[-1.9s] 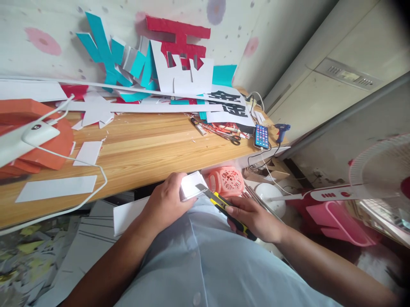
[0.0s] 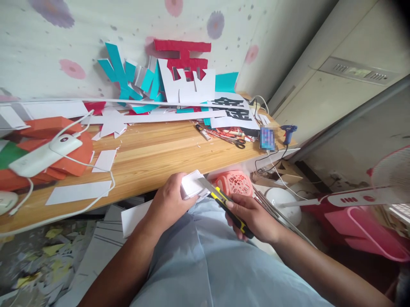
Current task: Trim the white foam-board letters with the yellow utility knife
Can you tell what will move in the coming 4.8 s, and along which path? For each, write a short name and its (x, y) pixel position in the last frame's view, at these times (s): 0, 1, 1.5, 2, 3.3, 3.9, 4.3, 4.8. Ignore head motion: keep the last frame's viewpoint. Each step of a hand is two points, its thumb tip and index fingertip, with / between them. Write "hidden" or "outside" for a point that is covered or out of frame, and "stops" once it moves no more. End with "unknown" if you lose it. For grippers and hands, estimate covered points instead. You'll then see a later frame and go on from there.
yellow and black utility knife: (227, 206) (229, 203) (225, 212) (223, 213) (219, 214) (217, 215) (215, 215) (229, 199)
left hand: (194, 194)/(188, 176) (195, 193)/(190, 175) (195, 194)/(191, 175) (194, 194)/(188, 172) (191, 194)/(187, 175) (191, 193)/(187, 175) (191, 194)/(187, 176) (190, 191)/(180, 172)
right hand: (224, 203)/(228, 214) (226, 198)/(230, 211) (221, 205)/(226, 218) (219, 206)/(223, 217) (216, 206)/(216, 219) (214, 207)/(214, 220) (213, 208)/(214, 221) (228, 195)/(226, 201)

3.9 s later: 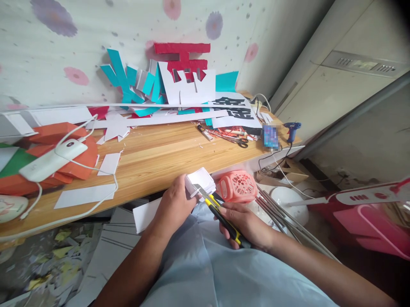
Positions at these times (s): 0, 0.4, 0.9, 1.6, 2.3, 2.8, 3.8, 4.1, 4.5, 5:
yellow and black utility knife: (222, 216) (220, 216) (233, 199) (223, 192) (221, 177) (223, 170) (221, 168) (222, 167) (222, 164) (207, 144)
thick white foam-board character: (201, 183) (202, 183) (198, 182) (181, 177) (182, 172) (184, 173) (180, 173) (181, 172) (184, 172) (177, 166)
left hand: (195, 194)/(190, 176) (195, 195)/(191, 177) (194, 192)/(184, 173) (157, 155)/(157, 153) (157, 163)/(159, 164) (153, 169)/(154, 171) (147, 174)/(151, 165) (149, 188)/(153, 188) (142, 168)/(142, 159) (150, 189)/(148, 178)
right hand: (219, 207)/(220, 220) (218, 209)/(219, 221) (233, 195)/(230, 201) (220, 190)/(218, 197) (216, 176)/(215, 179) (217, 170)/(219, 172) (216, 167)/(218, 170) (217, 167)/(219, 170) (217, 163)/(218, 167) (202, 143)/(202, 144)

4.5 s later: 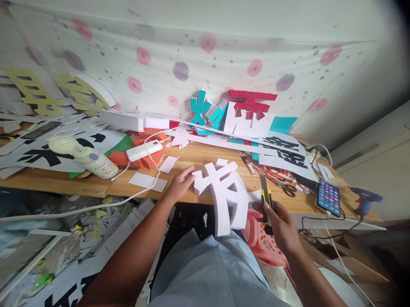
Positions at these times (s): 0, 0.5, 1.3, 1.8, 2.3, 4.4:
yellow and black utility knife: (266, 204) (255, 177) (266, 202) (257, 191) hidden (242, 185)
thick white foam-board character: (224, 194) (220, 186) (229, 183) (224, 181) (230, 165) hidden
left hand: (194, 176)/(195, 168) (195, 197)/(195, 187) (223, 211)/(218, 199) (226, 209)/(221, 197) (232, 182)/(223, 171) unknown
right hand: (263, 201)/(259, 204) (252, 175)/(249, 175) (265, 204)/(261, 203) (256, 190)/(252, 190) unknown

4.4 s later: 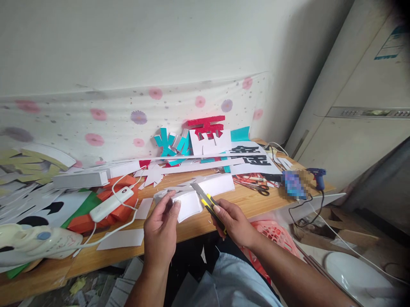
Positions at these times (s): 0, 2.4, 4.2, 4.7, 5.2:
yellow and black utility knife: (210, 208) (208, 208) (208, 212) (208, 210) (221, 214)
right hand: (214, 206)/(215, 219) (213, 209)/(216, 222) (212, 212)/(217, 227) (213, 211)/(218, 226) (223, 213)/(224, 226)

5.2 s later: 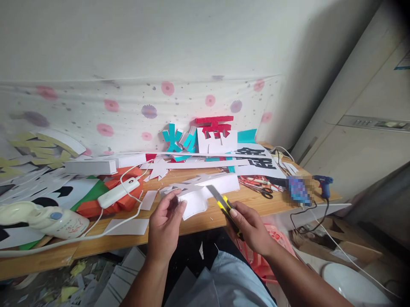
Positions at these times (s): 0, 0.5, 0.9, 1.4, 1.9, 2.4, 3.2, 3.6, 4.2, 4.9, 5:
yellow and black utility knife: (226, 211) (236, 231) (235, 225) (237, 223) (238, 229) (239, 226) (237, 229) (233, 220) (232, 210) (230, 230) (228, 230)
thick white foam-board character: (197, 192) (193, 198) (197, 199) (199, 193) (200, 192) (196, 182) (190, 184) (196, 193) stops
left hand: (183, 202)/(178, 191) (205, 227)/(199, 218) (211, 237)/(210, 222) (216, 228)/(217, 203) (212, 229)/(219, 203) (190, 201)/(189, 173) (201, 220)/(208, 195) (215, 229)/(218, 204) (214, 207)/(216, 202) (212, 218)/(215, 204) (213, 222)/(215, 203)
right hand: (229, 210)/(229, 223) (232, 230)/(231, 232) (235, 233)/(232, 226) (240, 234)/(236, 231) (238, 224)/(234, 233) (242, 223)/(233, 233) (238, 225)/(232, 231) (234, 233)/(229, 217) (236, 220)/(229, 204) (229, 222)/(227, 230) (228, 222)/(225, 230)

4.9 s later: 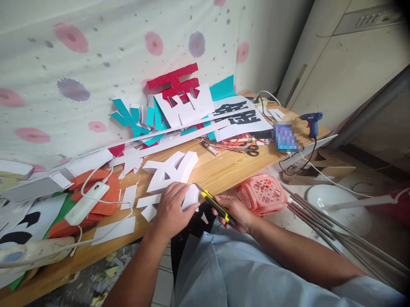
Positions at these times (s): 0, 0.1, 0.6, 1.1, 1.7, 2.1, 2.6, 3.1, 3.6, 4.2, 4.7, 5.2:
yellow and black utility knife: (215, 205) (214, 205) (214, 206) (212, 208) (213, 208) (213, 209) (214, 210) (216, 212) (222, 220) (221, 211) (215, 213) (218, 207)
thick white foam-board character: (170, 180) (171, 180) (171, 180) (171, 180) (171, 180) (171, 180) (171, 180) (171, 180) (170, 181) (165, 181) (138, 190) (153, 185)
left hand: (193, 200)/(193, 186) (196, 204)/(193, 185) (193, 207)/(193, 186) (195, 207)/(192, 185) (195, 207)/(193, 184) (195, 207)/(194, 185) (195, 207)/(193, 185) (195, 207)/(193, 185) (196, 207)/(193, 185) (176, 210)/(171, 180) (87, 239)/(119, 179) (182, 209)/(175, 185)
right hand: (213, 197)/(213, 205) (212, 198)/(211, 205) (210, 198)/(206, 205) (209, 195)/(203, 207) (210, 196)/(205, 210) (210, 196)/(207, 211) (211, 197)/(207, 212) (214, 200)/(210, 215) (219, 209)/(215, 222) (222, 206)/(221, 215) (217, 209)/(214, 216) (218, 206)/(214, 203)

